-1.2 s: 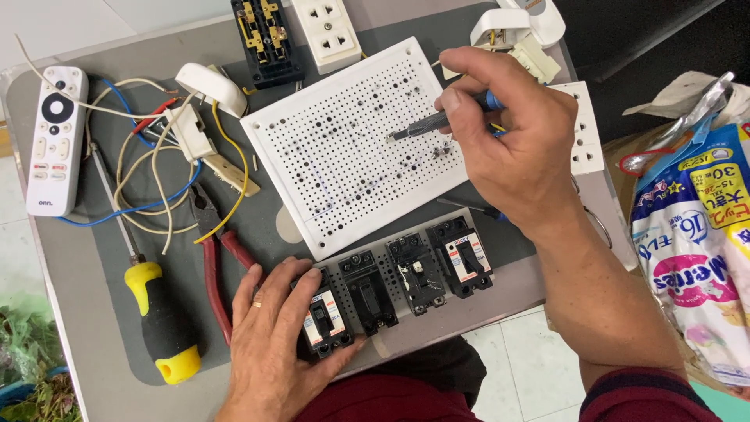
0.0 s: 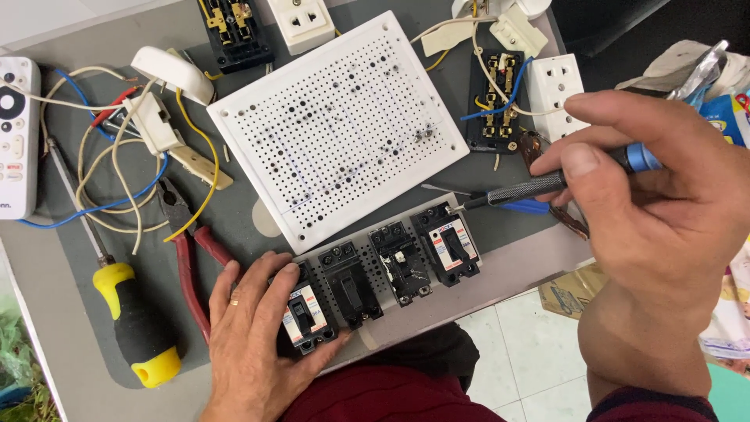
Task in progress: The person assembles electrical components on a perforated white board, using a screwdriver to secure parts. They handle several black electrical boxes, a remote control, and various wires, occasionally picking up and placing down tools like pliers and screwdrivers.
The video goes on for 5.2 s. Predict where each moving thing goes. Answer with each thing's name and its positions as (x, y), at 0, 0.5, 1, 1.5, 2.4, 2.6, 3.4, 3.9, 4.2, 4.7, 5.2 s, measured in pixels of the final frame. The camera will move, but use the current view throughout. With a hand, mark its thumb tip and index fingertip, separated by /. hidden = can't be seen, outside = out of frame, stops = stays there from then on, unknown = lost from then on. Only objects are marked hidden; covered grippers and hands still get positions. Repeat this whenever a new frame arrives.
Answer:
dark precision screwdriver with blue cap: (555, 181) (543, 178) (549, 196) (527, 200) hidden hidden (513, 209) (499, 205) (492, 202) (511, 198) (506, 196)
right hand: (571, 138)/(580, 106) (556, 137)/(561, 107) (572, 167)/(575, 140) (536, 175)/(542, 151) (473, 212)/(482, 198) (496, 202)/(471, 182) (467, 192)/(486, 175) (499, 210)/(460, 202) (488, 212)/(467, 160) (464, 187)/(480, 159) (482, 206)/(462, 194)

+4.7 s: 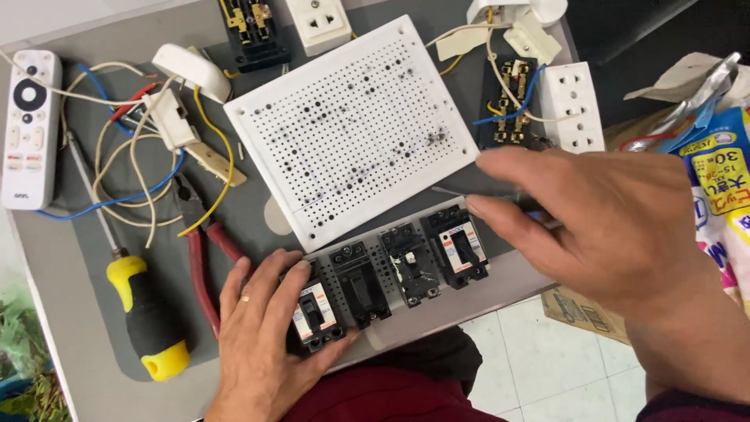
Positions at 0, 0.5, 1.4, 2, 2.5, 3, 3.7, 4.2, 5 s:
dark precision screwdriver with blue cap: (524, 204) (519, 202) (510, 197) (513, 196) hidden hidden hidden hidden (520, 203)
right hand: (477, 191)/(494, 164) (495, 211)/(476, 198) (522, 203)/(464, 174) (465, 186)/(485, 158) (481, 209)/(464, 195) (503, 199)/(468, 189) (475, 212)/(481, 211) (491, 213)/(462, 207) (470, 193)/(491, 176)

